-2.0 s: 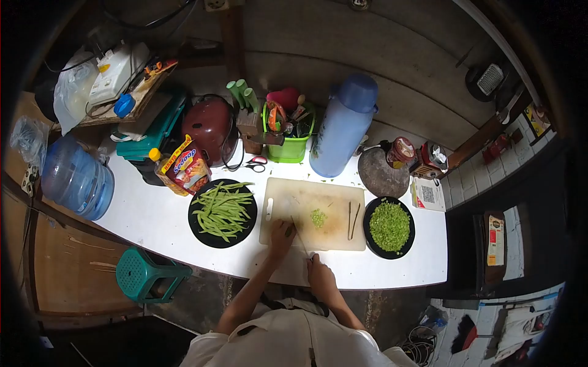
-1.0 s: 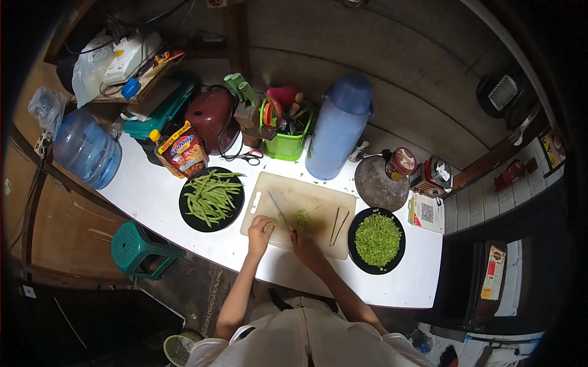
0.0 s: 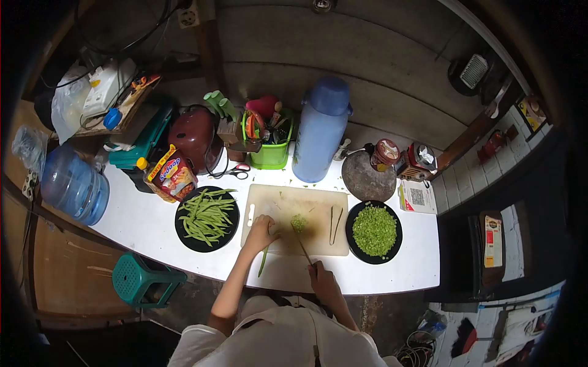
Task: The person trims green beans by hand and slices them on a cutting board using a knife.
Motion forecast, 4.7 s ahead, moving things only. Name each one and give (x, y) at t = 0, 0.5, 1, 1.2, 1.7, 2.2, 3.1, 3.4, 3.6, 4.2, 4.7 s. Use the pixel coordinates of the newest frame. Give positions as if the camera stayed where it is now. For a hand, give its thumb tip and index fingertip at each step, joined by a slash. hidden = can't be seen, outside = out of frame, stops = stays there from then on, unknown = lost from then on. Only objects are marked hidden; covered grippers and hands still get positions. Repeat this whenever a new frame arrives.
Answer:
kitchen knife: (304, 250) (305, 237) (279, 230) (251, 257) (248, 257) (255, 256) (260, 250) (265, 247) (270, 238) (279, 241) (295, 235)
green bean: (265, 254) (272, 229) (269, 236) (254, 223) (252, 216) (261, 220) (257, 206) (257, 208) (259, 209) (273, 235) (253, 249)
left hand: (278, 235)/(272, 225) (276, 234)/(276, 226) (267, 243)/(269, 229) (259, 245)/(260, 234) (258, 247)/(261, 232) (267, 251)/(270, 236) (267, 250)/(271, 238) (266, 249)/(270, 236) (271, 248)/(271, 243) (265, 254)/(265, 250) (247, 249)/(243, 238)
right hand: (311, 267)/(316, 270) (310, 262)/(309, 251) (284, 261)/(292, 248) (261, 275)/(276, 253) (258, 277)/(273, 252) (267, 277)/(280, 255) (265, 272)/(279, 251) (267, 267)/(277, 247) (274, 264)/(280, 245) (282, 261)/(282, 244) (297, 246)/(297, 235)

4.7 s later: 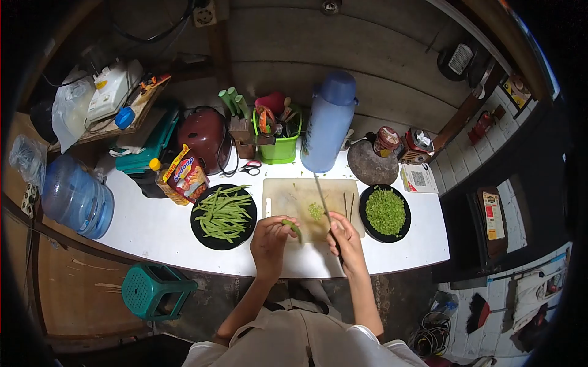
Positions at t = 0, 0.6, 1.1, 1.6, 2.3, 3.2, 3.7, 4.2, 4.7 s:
kitchen knife: (327, 213) (358, 166) (370, 156) (366, 164) (363, 209) (353, 205) (330, 202) (310, 194) (317, 189)
green bean: (294, 228) (306, 246) (345, 234) (361, 207) (379, 180) (375, 175) (347, 169) (330, 175) (300, 199)
left hand: (287, 229)/(283, 219) (303, 212)/(306, 206) (343, 206)/(343, 202) (339, 205)/(336, 197) (354, 205)/(358, 196) (347, 207)/(348, 197) (326, 208)/(330, 197) (303, 208)/(304, 201) (280, 217)/(279, 210)
right hand: (332, 222)/(327, 214) (363, 169)/(358, 169) (371, 166)/(373, 168) (373, 173)/(375, 172) (374, 223)/(379, 193) (364, 219)/(368, 191) (341, 219)/(345, 195) (319, 212)/(321, 191) (322, 206)/(325, 192)

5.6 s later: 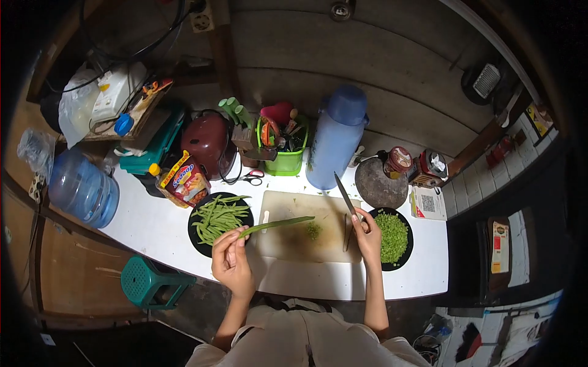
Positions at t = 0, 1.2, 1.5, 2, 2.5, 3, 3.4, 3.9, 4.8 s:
kitchen knife: (350, 204) (381, 179) (376, 173) (373, 194) (309, 231) (286, 244) (294, 243) (294, 240) (284, 252)
green bean: (275, 224) (288, 260) (292, 263) (295, 247) (291, 254) (285, 263) (293, 268) (320, 242) (316, 217)
left hand: (239, 240)/(236, 234) (291, 274)/(280, 265) (294, 263)/(282, 259) (295, 254)/(294, 249) (291, 236)/(294, 229) (288, 239)/(293, 226) (296, 245)/(302, 233) (294, 245)/(301, 231) (292, 248)/(290, 238)
right hand: (353, 217)/(354, 212) (378, 195)/(381, 196) (374, 191)/(379, 191) (371, 203)/(375, 197) (316, 249)/(320, 235) (288, 262)/(306, 239) (295, 262)/(310, 244) (293, 262)/(312, 239) (291, 272)/(305, 242)

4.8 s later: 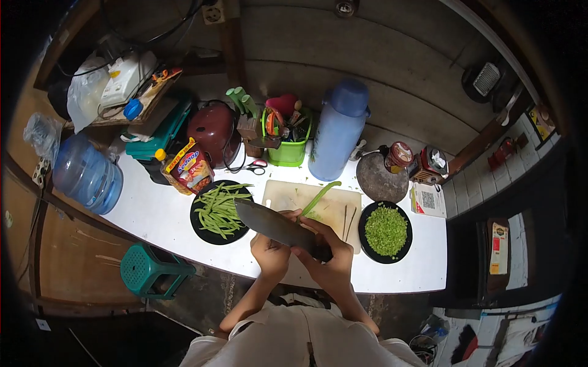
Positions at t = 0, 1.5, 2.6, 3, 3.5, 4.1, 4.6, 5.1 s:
kitchen knife: (284, 230) (314, 248) (326, 201) (366, 186) (380, 180) (309, 207) (291, 223) (289, 222)
green bean: (316, 198) (317, 212) (296, 262) (288, 252) (280, 251) (303, 219) (309, 206) (309, 203)
left hand: (292, 228)/(290, 217) (315, 252)/(312, 245) (287, 262)/(282, 260) (286, 224)/(287, 216) (289, 224)/(293, 217) (293, 217)/(295, 208) (295, 227)/(298, 210) (296, 226)/(298, 212)
right hand: (290, 251)/(305, 221) (325, 261)/(328, 240) (334, 216)/(330, 206) (359, 201)/(356, 201) (374, 193)/(378, 197) (310, 230)/(325, 210) (296, 245)/(313, 222) (291, 244)/(311, 220)

